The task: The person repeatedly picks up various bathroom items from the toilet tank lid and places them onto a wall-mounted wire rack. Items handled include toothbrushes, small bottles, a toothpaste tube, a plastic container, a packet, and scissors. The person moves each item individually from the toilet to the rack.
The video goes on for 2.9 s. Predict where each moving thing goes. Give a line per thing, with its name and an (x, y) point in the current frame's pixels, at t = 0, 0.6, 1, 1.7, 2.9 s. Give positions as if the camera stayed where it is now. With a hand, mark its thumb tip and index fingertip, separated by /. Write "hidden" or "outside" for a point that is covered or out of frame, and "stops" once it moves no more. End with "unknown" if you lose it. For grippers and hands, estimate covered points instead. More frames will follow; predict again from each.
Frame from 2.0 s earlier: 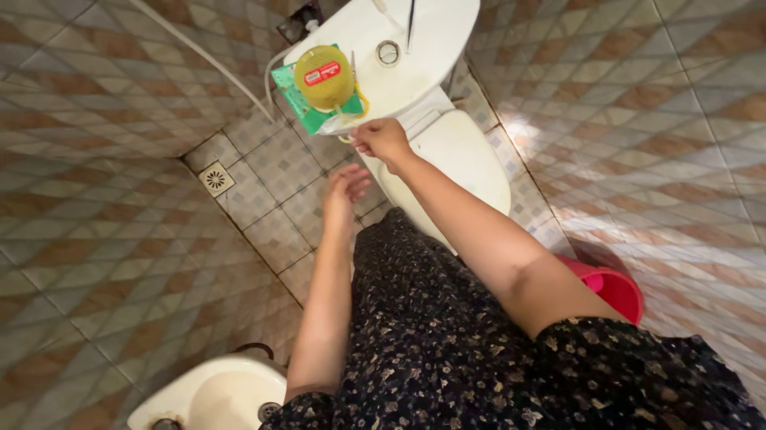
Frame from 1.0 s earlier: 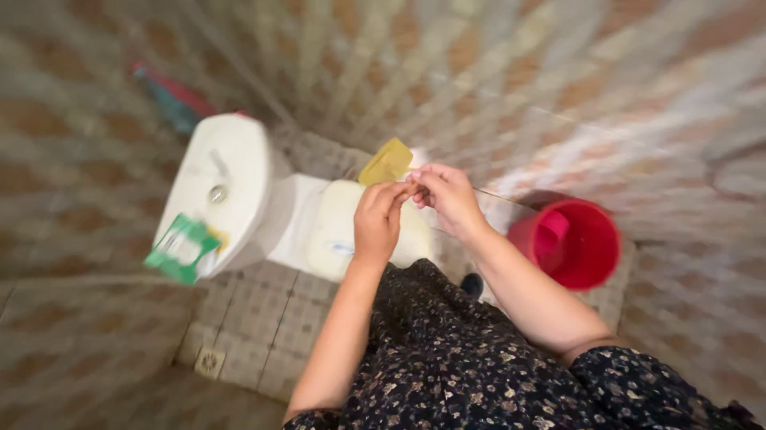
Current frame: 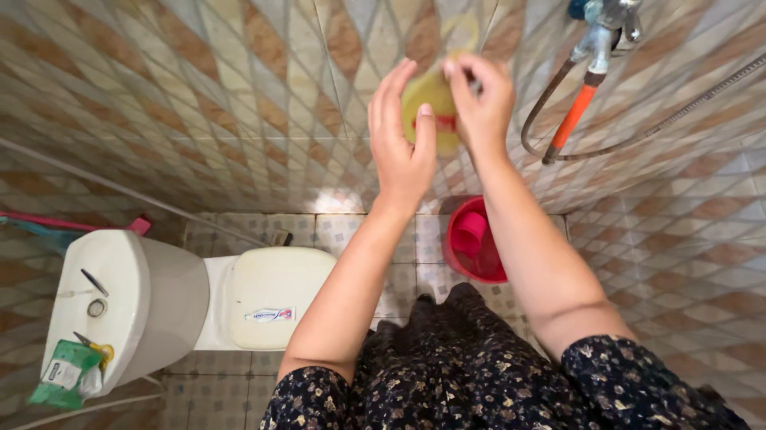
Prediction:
yellow scrubber with red label: (433, 113) (424, 61) (418, 26) stops
green refill packet: (66, 375) (66, 375) (66, 375) (66, 375) (106, 369)
left hand: (422, 106)/(410, 65) (405, 111)/(382, 66) (386, 135)/(363, 94) (280, 291)/(272, 280) (133, 380)/(133, 379)

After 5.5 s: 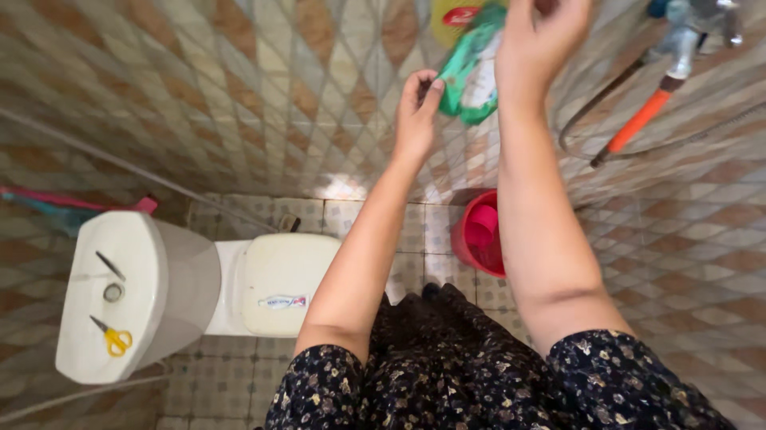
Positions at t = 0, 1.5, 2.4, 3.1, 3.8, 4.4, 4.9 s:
green refill packet: (474, 69) hidden (451, 45) stops
yellow-handled scissors: (111, 336) (173, 309) (401, 167) hidden hidden hidden hidden
white toothpaste tube: (283, 301) (283, 301) (283, 301) (283, 301) (283, 301) (283, 301) (276, 287)
left hand: (440, 83)/(438, 75) (194, 325)/(182, 317) (366, 194)/(358, 170) (529, 95)/(520, 47) (408, 208)/(391, 183) (285, 305)/(273, 297) (275, 318)/(268, 311)
right hand: outside (214, 325)/(207, 326) (408, 179)/(404, 174) outside unknown

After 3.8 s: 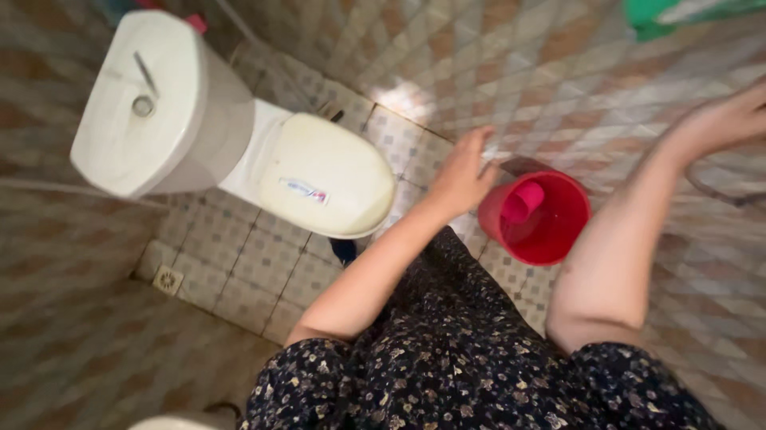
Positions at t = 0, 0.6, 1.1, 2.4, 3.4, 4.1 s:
white toothpaste tube: (303, 190) (303, 190) (299, 174) (352, 115) (623, 129) outside
left hand: (495, 162)/(490, 127) (313, 200)/(303, 187) (295, 206)/(290, 196) (356, 137)/(359, 126) (589, 144)/(584, 130) (765, 117)/outside

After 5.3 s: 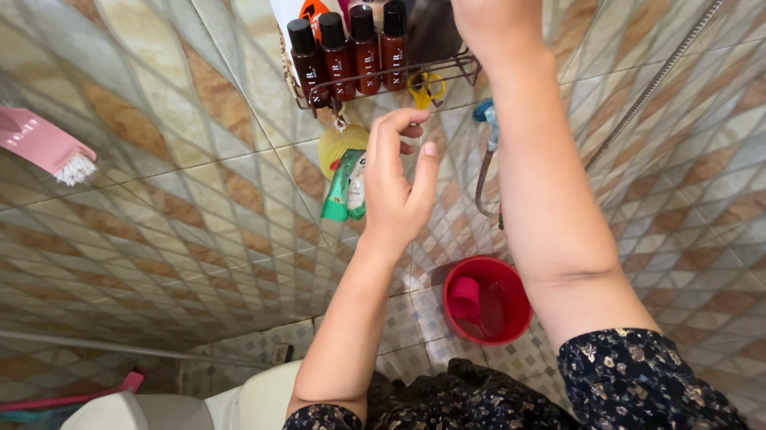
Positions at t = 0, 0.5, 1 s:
left hand: (429, 146)/(423, 113) (429, 153)/(423, 123) (418, 167)/(415, 144)

